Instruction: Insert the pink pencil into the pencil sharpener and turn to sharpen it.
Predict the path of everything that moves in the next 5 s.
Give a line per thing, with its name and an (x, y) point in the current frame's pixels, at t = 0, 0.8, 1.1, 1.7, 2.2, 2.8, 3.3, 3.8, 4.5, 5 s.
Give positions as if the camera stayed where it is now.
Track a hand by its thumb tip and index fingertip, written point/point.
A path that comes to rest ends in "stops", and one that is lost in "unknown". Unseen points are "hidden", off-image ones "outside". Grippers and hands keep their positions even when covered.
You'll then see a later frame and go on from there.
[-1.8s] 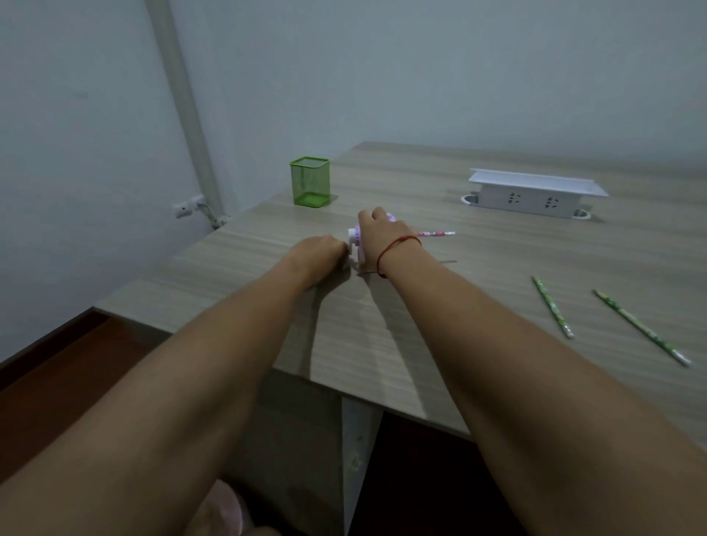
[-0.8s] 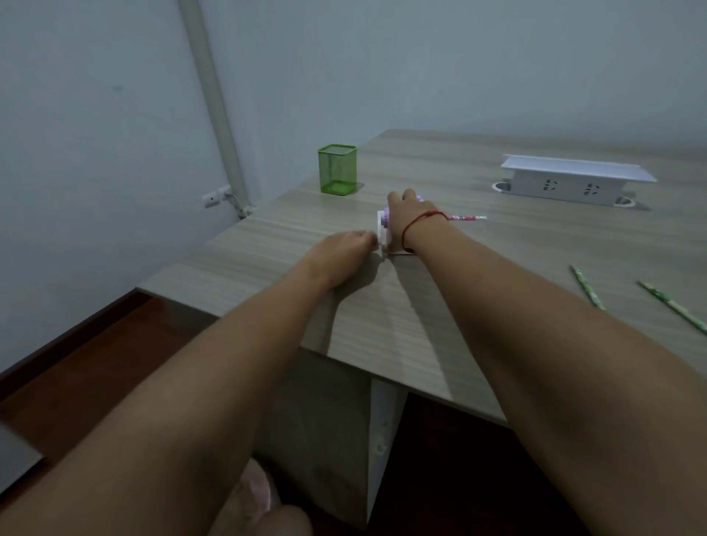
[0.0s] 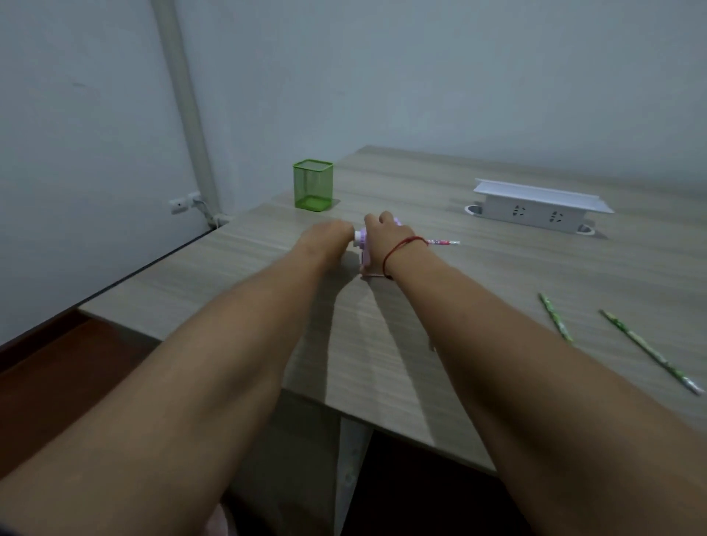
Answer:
pink hand-crank pencil sharpener: (374, 245) (376, 246) (375, 245) (375, 246) (375, 245) (376, 245) (373, 243) (378, 257) (386, 275) (397, 280)
pink patterned pencil: (437, 242) (437, 242) (437, 242) (437, 242) (437, 242) (437, 242) (437, 242) (428, 254) (409, 277) (435, 295)
left hand: (339, 244)/(344, 239) (342, 248)/(344, 242) (346, 267)/(344, 265) (332, 229)/(338, 228) (337, 214)/(344, 212) (348, 249)/(344, 248) (346, 260)/(342, 263) (340, 271)/(337, 277) (389, 241)/(388, 257) (410, 255)/(402, 259)
right hand: (359, 277)/(368, 226) (357, 271)/(368, 224) (359, 251)/(369, 220) (360, 267)/(367, 226) (359, 269)/(366, 221) (356, 270)/(369, 222) (361, 254)/(370, 221) (412, 232)/(407, 227) (422, 260)/(414, 255) (448, 260)/(440, 256)

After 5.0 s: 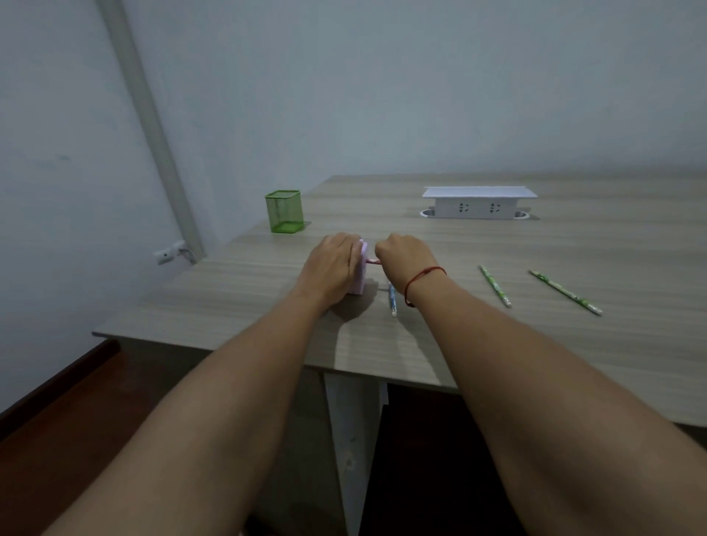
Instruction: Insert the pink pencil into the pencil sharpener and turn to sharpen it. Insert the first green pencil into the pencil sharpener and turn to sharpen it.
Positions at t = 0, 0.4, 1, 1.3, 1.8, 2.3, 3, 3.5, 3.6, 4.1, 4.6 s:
pink patterned pencil: (376, 263) (432, 261) (410, 282) (423, 300) stops
green patterned pencil: (495, 285) (495, 285) (495, 285) (495, 285) (457, 272) (414, 258) (383, 262) (373, 263) (376, 262) (396, 254) (396, 254)
left hand: (361, 244)/(359, 251) (358, 248)/(359, 255) (358, 246)/(360, 253) (360, 245)/(361, 252) (361, 244)/(361, 250) (357, 243)/(362, 249) (360, 243)/(364, 258) (355, 250)/(360, 264) (360, 248)/(367, 254) (322, 286)/(325, 293) (324, 287)/(326, 298)
right hand: (390, 243)/(387, 243) (453, 252)/(448, 249) (418, 277)/(419, 276) (425, 272)/(432, 267) (485, 272)/(476, 265) (439, 252)/(419, 248) (399, 254)/(394, 257) (385, 255)/(379, 257) (383, 253)/(376, 252) (342, 291)/(332, 240) (344, 287)/(344, 249)

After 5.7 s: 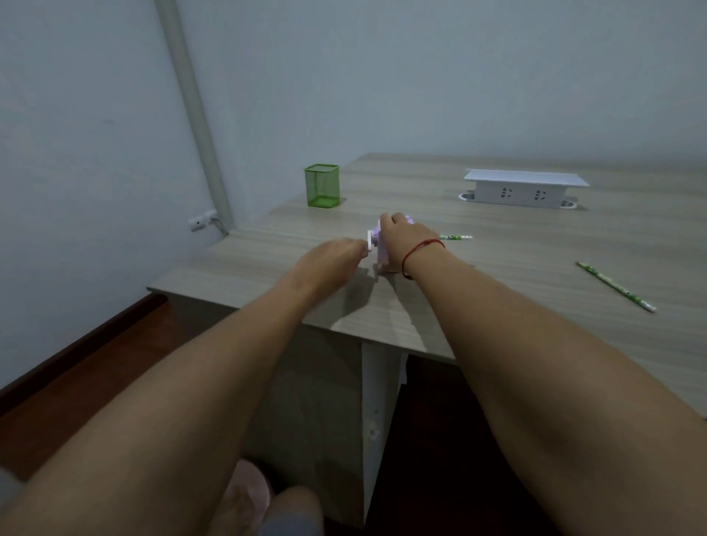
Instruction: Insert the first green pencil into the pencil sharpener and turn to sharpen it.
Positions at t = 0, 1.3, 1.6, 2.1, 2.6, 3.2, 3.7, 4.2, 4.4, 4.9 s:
left hand: (360, 254)/(364, 252) (365, 261)/(366, 260) (364, 260)/(367, 266) (352, 224)/(355, 228) (360, 225)/(361, 229) (362, 259)/(365, 264) (358, 207)/(361, 210) (361, 248)/(362, 252) (365, 255)/(365, 260) (364, 250)/(364, 246)

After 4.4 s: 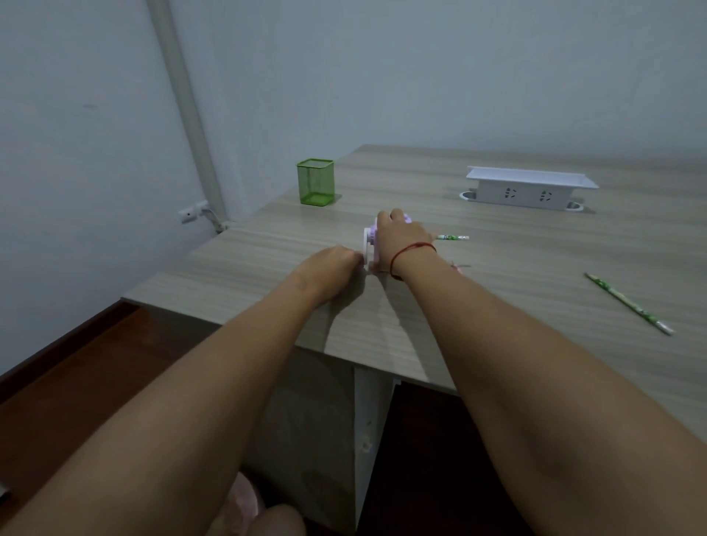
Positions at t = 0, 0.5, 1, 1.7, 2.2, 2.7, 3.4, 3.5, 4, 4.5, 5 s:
left hand: (360, 263)/(359, 268) (359, 256)/(358, 252) (354, 204)/(358, 205) (362, 257)/(361, 262) (357, 204)/(356, 211) (363, 256)/(361, 263) (358, 203)/(353, 210) (360, 204)/(355, 213) (361, 256)/(356, 262) (361, 200)/(354, 210) (360, 253)/(359, 257)
right hand: (376, 263)/(384, 222) (374, 260)/(383, 222) (373, 252)/(381, 221) (373, 257)/(382, 220) (372, 260)/(382, 217) (371, 258)/(382, 218) (376, 257)/(382, 218) (375, 256)/(382, 217) (371, 257)/(381, 217) (373, 256)/(381, 213) (373, 248)/(380, 214)

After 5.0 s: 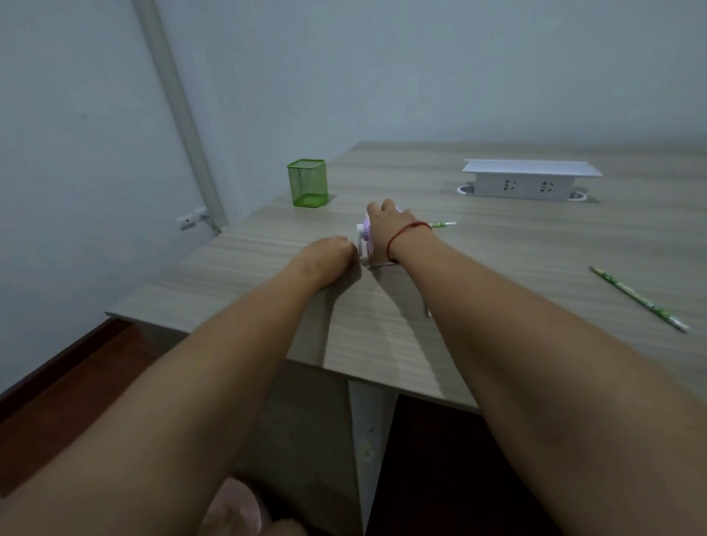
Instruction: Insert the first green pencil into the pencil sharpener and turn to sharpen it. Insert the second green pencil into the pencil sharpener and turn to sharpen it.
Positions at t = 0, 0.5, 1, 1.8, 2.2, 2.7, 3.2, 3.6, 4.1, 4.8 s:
pink hand-crank pencil sharpener: (378, 238) (384, 237) (374, 252) (377, 257) (377, 257) (380, 258) (383, 259) (391, 261) stops
green patterned pencil: (437, 225) hidden hidden hidden (408, 256) (464, 252) (481, 252) (479, 286) (499, 312) (499, 312)
green patterned pencil: (638, 298) (638, 298) (638, 298) (638, 298) (638, 298) (638, 298) (638, 298) (638, 298) (638, 298) (524, 267)
left hand: (352, 256)/(352, 259) (352, 253)/(347, 261) (367, 222)/(375, 237) (368, 226)/(373, 234) (367, 225)/(374, 230) (369, 224)/(375, 229) (372, 226)/(379, 230) (379, 227)/(385, 234) stops
right hand: (365, 250)/(372, 214) (409, 223)/(402, 211) (398, 242)/(399, 232) (410, 238)/(406, 235) (432, 231)/(423, 230) (471, 250)/(469, 242) (469, 257)/(475, 247) (480, 266)/(484, 270) (541, 263)/(543, 257) (541, 271)/(535, 263)

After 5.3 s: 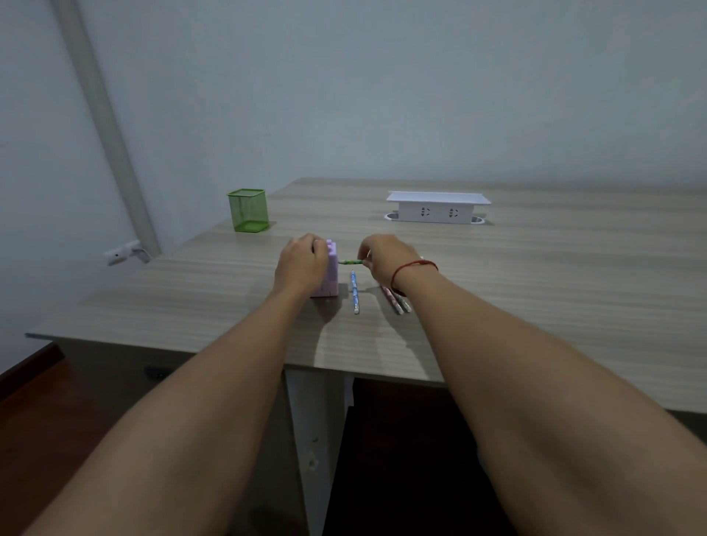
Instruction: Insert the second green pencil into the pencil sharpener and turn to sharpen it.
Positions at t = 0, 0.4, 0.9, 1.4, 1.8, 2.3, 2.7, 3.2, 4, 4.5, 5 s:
pink hand-crank pencil sharpener: (327, 270) (327, 270) (326, 270) (328, 270) (324, 269) (308, 274) (311, 272) stops
green patterned pencil: (362, 262) (362, 259) (359, 260) (345, 259) (343, 258) (369, 255) stops
left hand: (314, 239)/(322, 246) (315, 241)/(321, 248) (314, 240)/(323, 247) (314, 238)/(320, 246) (315, 231)/(314, 224) (280, 258)/(284, 251) (286, 291)/(293, 294) (287, 287)/(288, 293) (276, 236)/(281, 237) (281, 288)/(284, 286) (285, 289)/(289, 291)
right hand: (372, 257)/(361, 257) (359, 256)/(350, 255) (371, 253)/(365, 257) (361, 252)/(352, 257) (362, 251)/(350, 247) (304, 286)/(294, 242) (307, 298)/(300, 232) (307, 289)/(305, 250) (304, 289)/(305, 244) stops

